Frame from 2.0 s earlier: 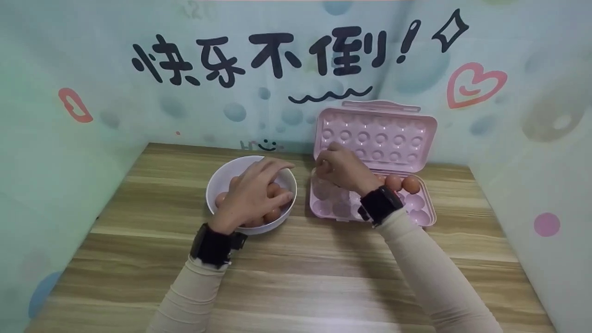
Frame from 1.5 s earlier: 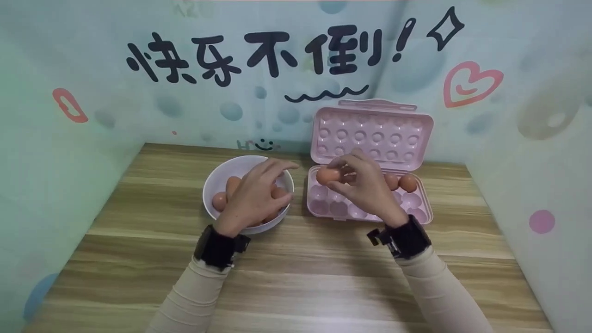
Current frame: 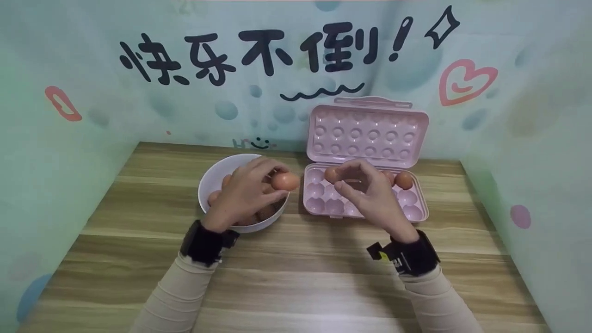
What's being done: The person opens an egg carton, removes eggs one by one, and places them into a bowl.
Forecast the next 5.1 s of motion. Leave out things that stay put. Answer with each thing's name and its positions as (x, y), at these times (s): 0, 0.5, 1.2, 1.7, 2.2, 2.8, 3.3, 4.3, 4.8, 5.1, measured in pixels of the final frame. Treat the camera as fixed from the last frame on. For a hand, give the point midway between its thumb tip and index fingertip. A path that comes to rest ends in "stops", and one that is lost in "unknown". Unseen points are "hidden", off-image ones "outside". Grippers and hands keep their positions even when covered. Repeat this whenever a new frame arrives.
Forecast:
brown egg: (286, 181) (261, 178) (261, 173) stops
left hand: (286, 175) (264, 173) (264, 181) (262, 175) (289, 167) (301, 179) (302, 185) (302, 186) (302, 184) (304, 181)
right hand: (335, 173) (342, 169) (344, 169) (347, 165) (355, 163) (341, 162) (330, 170) (333, 176) (332, 164) (336, 168)

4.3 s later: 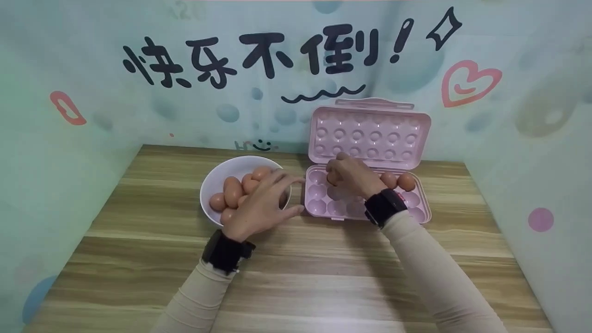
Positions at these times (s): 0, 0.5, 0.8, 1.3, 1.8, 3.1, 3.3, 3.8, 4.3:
brown egg: (334, 177) (337, 171) (338, 175) (336, 186) (325, 196) (239, 177) (228, 175) (218, 182) (218, 184)
left hand: (302, 188) (302, 186) (304, 183) (312, 187) (321, 193) (242, 172) (230, 168) (220, 175) (218, 173)
right hand: (334, 178) (333, 166) (337, 170) (337, 180) (327, 189) (346, 177) (346, 178) (347, 178) (352, 174)

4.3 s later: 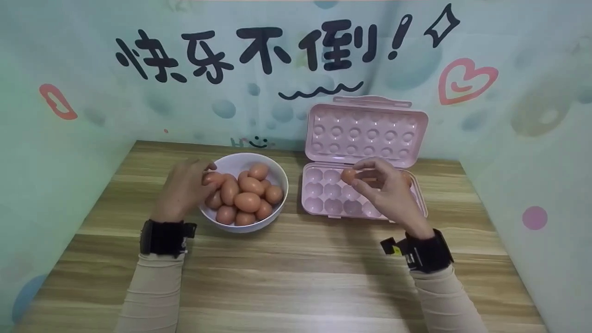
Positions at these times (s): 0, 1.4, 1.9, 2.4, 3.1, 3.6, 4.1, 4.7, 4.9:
brown egg: (349, 176) (348, 176) (347, 175) (350, 172) (337, 187) (325, 198) (318, 202) (272, 171) (257, 162)
left hand: (214, 170) (297, 185) (297, 185) (297, 184) (303, 184) (315, 193) (317, 195) (270, 165) (258, 158)
right hand: (350, 170) (344, 174) (345, 175) (348, 168) (337, 181) (325, 191) (320, 195) (344, 177) (352, 173)

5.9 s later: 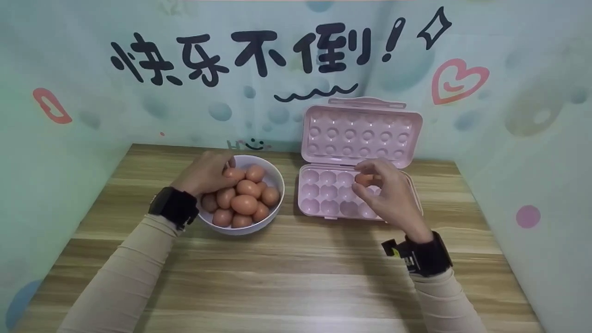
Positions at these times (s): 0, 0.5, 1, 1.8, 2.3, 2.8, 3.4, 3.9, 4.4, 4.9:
brown egg: (364, 179) (364, 179) (364, 179) (365, 178) (363, 178) (363, 177) (358, 176) (341, 190) (328, 203) (320, 203)
left hand: (235, 168) (244, 160) (271, 167) (307, 191) (313, 196) (313, 196) (312, 192) (314, 191) (323, 197) (321, 196)
right hand: (355, 172) (360, 167) (361, 165) (360, 170) (360, 178) (361, 177) (354, 170) (340, 184) (328, 197) (328, 196)

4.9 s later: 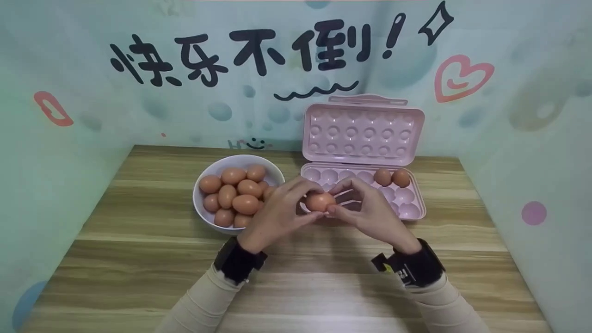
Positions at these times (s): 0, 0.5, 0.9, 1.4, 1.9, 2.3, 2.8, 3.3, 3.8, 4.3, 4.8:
brown egg: (320, 202) (286, 175) (271, 171) stops
left hand: (321, 195) (287, 169) (272, 166) (270, 170) (273, 177) (278, 170) (300, 183) (312, 195) stops
right hand: (328, 195) (349, 180) (358, 175) (361, 173) (365, 171) (376, 164) (381, 157) (376, 165) (378, 176) (378, 175) (370, 165)

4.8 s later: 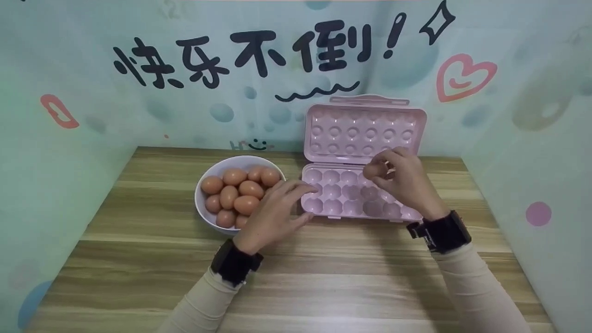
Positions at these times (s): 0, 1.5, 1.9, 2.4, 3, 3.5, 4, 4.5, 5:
brown egg: (375, 171) (307, 199) (257, 202) (233, 214) (228, 218) stops
left hand: (314, 195) (307, 194) (259, 195) (235, 207) (226, 211) (235, 202) (276, 192) (309, 196) (318, 201)
right hand: (372, 166) (338, 196) (377, 170) (389, 166) (389, 166) (396, 163) (397, 160) (398, 174) (400, 179)

